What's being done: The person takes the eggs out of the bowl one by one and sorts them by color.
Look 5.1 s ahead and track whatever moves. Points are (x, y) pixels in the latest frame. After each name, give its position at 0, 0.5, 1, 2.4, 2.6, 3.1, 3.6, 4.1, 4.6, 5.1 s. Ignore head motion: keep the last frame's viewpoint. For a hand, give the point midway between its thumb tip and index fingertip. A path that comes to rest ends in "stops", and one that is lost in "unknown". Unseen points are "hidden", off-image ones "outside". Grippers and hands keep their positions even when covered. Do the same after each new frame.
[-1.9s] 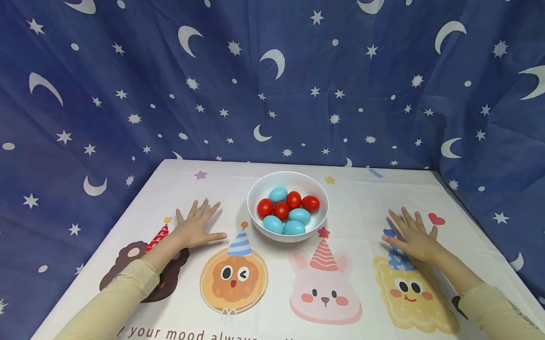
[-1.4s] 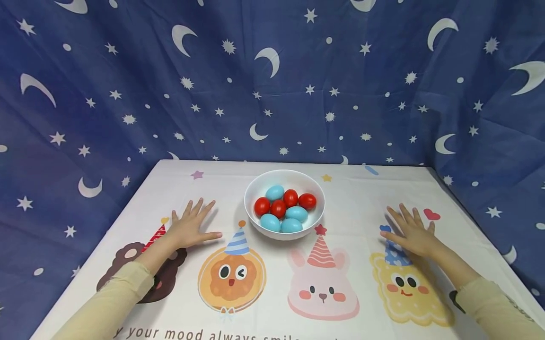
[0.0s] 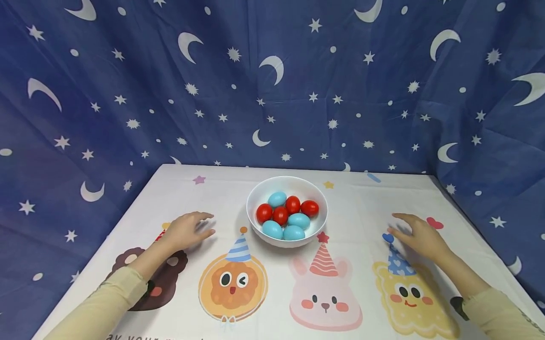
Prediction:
left hand: (212, 224) (218, 219) (225, 212) (246, 191) (251, 192) (252, 196) stops
right hand: (389, 223) (390, 222) (379, 217) (327, 198) (321, 196) (310, 194) (303, 197) (300, 201) (300, 207) (299, 210)

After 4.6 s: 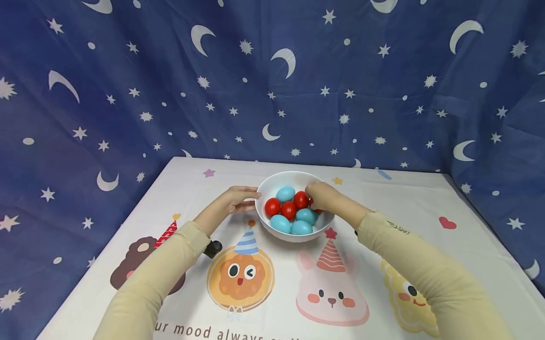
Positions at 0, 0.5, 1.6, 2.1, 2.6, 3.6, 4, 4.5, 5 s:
red egg: hidden hidden (313, 189) (324, 185) (340, 190) (351, 200) (347, 203) stops
right hand: (308, 203) (308, 205) (309, 191) (318, 184) (335, 187) (348, 194) (344, 197) (340, 200) (340, 200)

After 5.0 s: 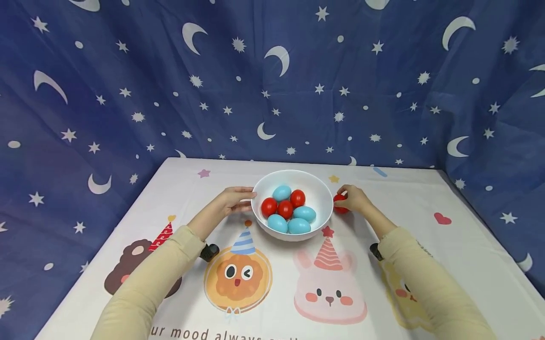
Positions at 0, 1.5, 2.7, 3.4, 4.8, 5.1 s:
right hand: (336, 199) (338, 188) (322, 180) (304, 188) (293, 197) (293, 197)

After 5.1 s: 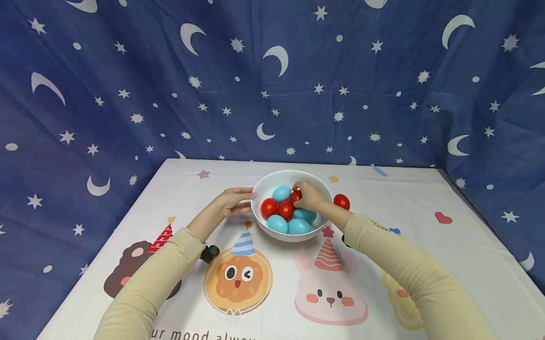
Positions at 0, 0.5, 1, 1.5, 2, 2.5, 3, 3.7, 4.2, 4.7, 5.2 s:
red egg: (295, 197) (298, 196) (302, 193) (305, 191) (309, 191) (315, 193) (330, 196) (347, 200) (354, 202) (362, 200) (360, 202)
right hand: (292, 197) (295, 196) (298, 194) (300, 192) (303, 191) (311, 193) (328, 196) (344, 199) (350, 203) (358, 199) (355, 200)

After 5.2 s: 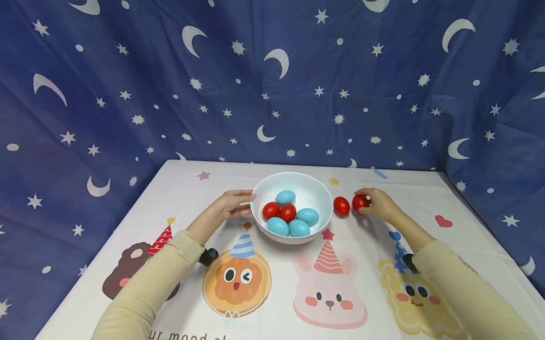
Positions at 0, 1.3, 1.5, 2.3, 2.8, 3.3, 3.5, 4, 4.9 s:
right hand: (355, 202) (353, 205) (354, 205) (353, 195) (345, 190) (328, 192) (320, 193) (303, 200) (285, 210)

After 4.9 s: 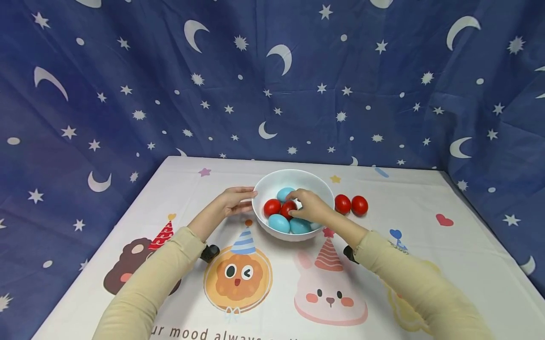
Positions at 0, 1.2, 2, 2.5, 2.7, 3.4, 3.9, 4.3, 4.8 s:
red egg: (289, 210) (288, 206) (294, 205) (301, 207) (303, 206) (317, 203) (327, 205) (341, 207) (365, 209)
right hand: (287, 207) (283, 208) (287, 205) (295, 206) (297, 207) (310, 204) (322, 204) (337, 207) (360, 209)

